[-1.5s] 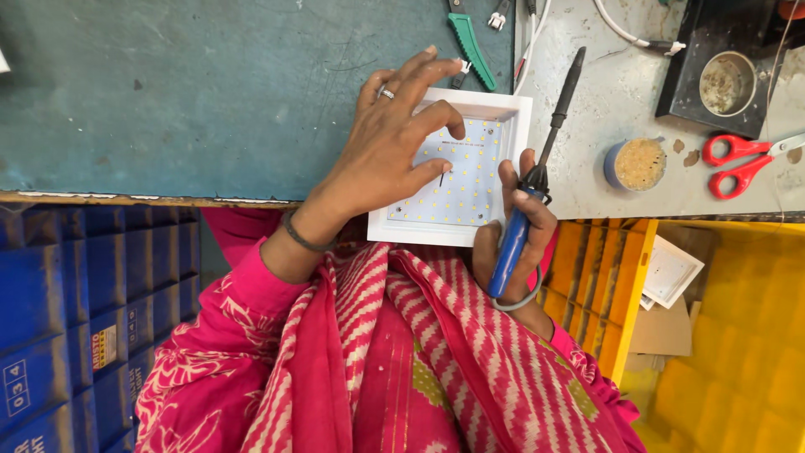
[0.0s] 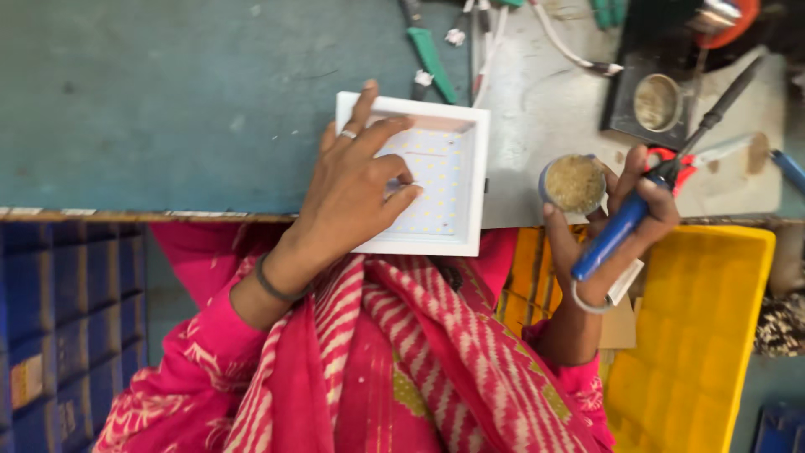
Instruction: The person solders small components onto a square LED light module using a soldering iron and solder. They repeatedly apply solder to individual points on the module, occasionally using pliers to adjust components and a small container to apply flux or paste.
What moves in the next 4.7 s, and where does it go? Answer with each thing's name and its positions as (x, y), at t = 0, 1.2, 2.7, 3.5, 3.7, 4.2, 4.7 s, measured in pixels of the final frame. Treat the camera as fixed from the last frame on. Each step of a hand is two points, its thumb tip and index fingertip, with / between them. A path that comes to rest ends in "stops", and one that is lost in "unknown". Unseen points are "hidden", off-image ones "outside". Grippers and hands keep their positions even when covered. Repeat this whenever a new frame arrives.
blue soldering iron: (660, 180) (509, 173) (674, 198) (592, 206) (585, 201) (597, 198) (627, 215)
small blue flux container: (572, 184) (447, 197) (603, 188) stops
right hand: (542, 209)/(627, 190) (439, 227)/(483, 193) (581, 206)/(655, 199) (600, 213)/(605, 198) (589, 208)/(594, 194) (618, 213)/(617, 195) (667, 217)/(644, 218)

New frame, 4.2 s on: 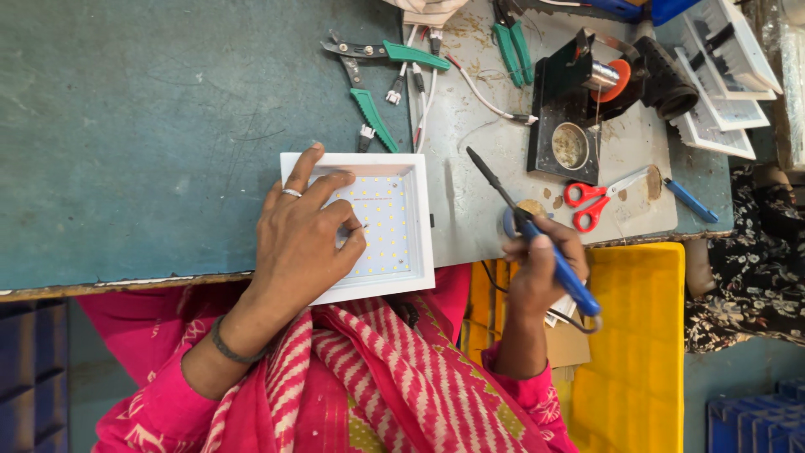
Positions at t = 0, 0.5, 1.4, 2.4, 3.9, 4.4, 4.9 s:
white square LED module: (358, 228) (340, 230) (322, 240) (325, 240) hidden hidden hidden
blue soldering iron: (526, 226) (552, 239) (482, 260) (495, 238) (571, 237) (545, 232) (531, 240)
right hand: (544, 238)/(541, 223) (583, 238)/(565, 241) (507, 264)/(492, 250) (515, 261)/(513, 236) (576, 243)/(564, 225) (580, 252)/(568, 232) (562, 254)/(551, 236)

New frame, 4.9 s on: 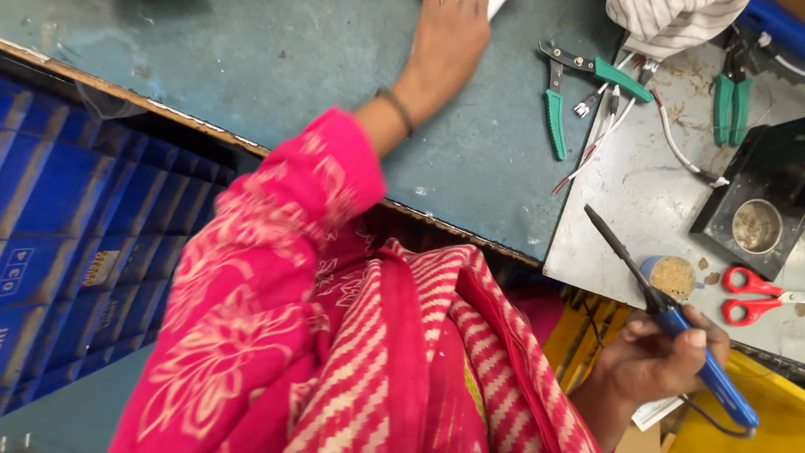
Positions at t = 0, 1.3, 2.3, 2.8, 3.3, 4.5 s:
white square LED module: (493, 6) (499, 187) (500, 196) (501, 206) stops
blue soldering iron: (665, 315) (619, 196) (606, 215) (600, 226) (595, 230) (598, 233)
left hand: (474, 25)/(476, 9) (486, 191)/(486, 184) (484, 203)/(481, 200) (490, 199)/(484, 197) (488, 215)/(493, 217) (495, 225)/(483, 218)
right hand: (699, 340)/(689, 320) (528, 238)/(575, 207) (525, 250)/(570, 234) (529, 259)/(570, 250) stops

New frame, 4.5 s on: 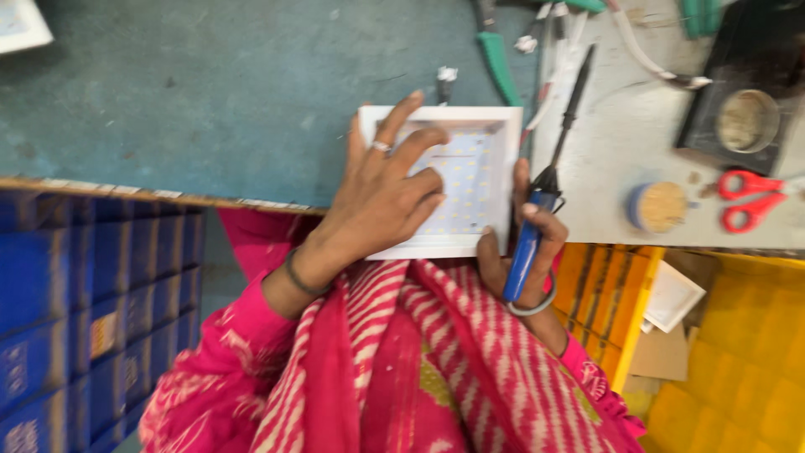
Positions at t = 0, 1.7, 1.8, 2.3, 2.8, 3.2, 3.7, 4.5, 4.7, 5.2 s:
white square LED module: (440, 182) (396, 160) (397, 165) (395, 182) (402, 188) (403, 187) (406, 187) (413, 181) (412, 187) (406, 192)
blue soldering iron: (545, 193) hidden hidden hidden outside stops
green-handled wire stripper: (493, 38) (493, 38) (493, 38) outside (456, 216) (451, 217) (455, 212) (467, 216) (531, 147) (475, 216)
left hand: (439, 199)/(424, 194) (399, 172)/(393, 166) (398, 181)/(396, 172) (392, 177)/(390, 173) (397, 188)/(395, 190) (396, 186)/(397, 190) (400, 185)/(399, 190) (411, 180)/(414, 180) (405, 187)/(407, 184) (401, 182)/(401, 185)

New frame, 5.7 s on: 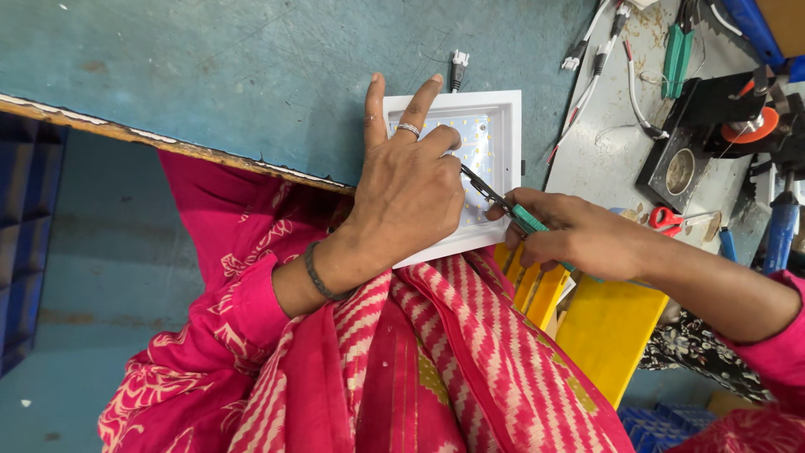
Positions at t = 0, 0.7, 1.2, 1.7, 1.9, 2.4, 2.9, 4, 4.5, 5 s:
white square LED module: (453, 175) (452, 178) (453, 177) (451, 188) (443, 195) (443, 189) (461, 66) (474, 145) (476, 138) (479, 140)
green-handled wire stripper: (518, 215) (515, 216) (518, 207) (562, 183) (545, 203) (539, 214) (615, 240) (575, 191) (560, 183) (550, 182)
left hand: (451, 175)/(443, 174) (452, 169)/(447, 165) (448, 169)/(444, 168) (447, 176)/(440, 174) (461, 197)/(464, 167) (390, 165)/(414, 120) (549, 52)/(601, 42) (470, 139)/(469, 144) (483, 141)/(483, 137) (482, 144)/(474, 138)
right hand: (518, 250)/(490, 219) (513, 248)/(498, 220) (525, 249)/(507, 209) (572, 226)/(537, 175) (555, 242)/(513, 193) (550, 257)/(504, 199) (606, 297)/(566, 200) (585, 225)/(528, 186) (569, 215)/(521, 188) (550, 211)/(518, 191)

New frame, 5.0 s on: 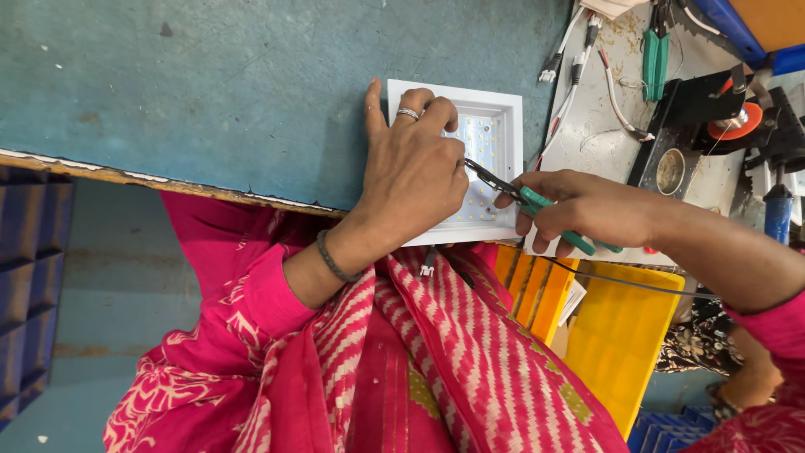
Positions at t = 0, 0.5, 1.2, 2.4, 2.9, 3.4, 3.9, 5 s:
white square LED module: (455, 164) (456, 162) (460, 157) (459, 152) (461, 151) (453, 157) (463, 164) (470, 181)
green-handled wire stripper: (526, 199) (516, 201) (528, 196) (522, 193) (518, 194) (594, 129) (540, 63) (540, 63)
left hand: (459, 168)/(451, 162) (460, 166)/(453, 158) (452, 158)/(452, 158) (462, 147)/(454, 144) (455, 149)/(454, 149) (460, 159)/(455, 153) (466, 169)/(464, 163) (468, 207)/(472, 197)
right hand: (528, 227)/(500, 208) (518, 233)/(506, 214) (530, 234)/(518, 191) (528, 233)/(515, 196) (529, 231)/(509, 195) (584, 176)/(569, 109) (563, 119)/(617, 34) (500, 225)/(522, 199)

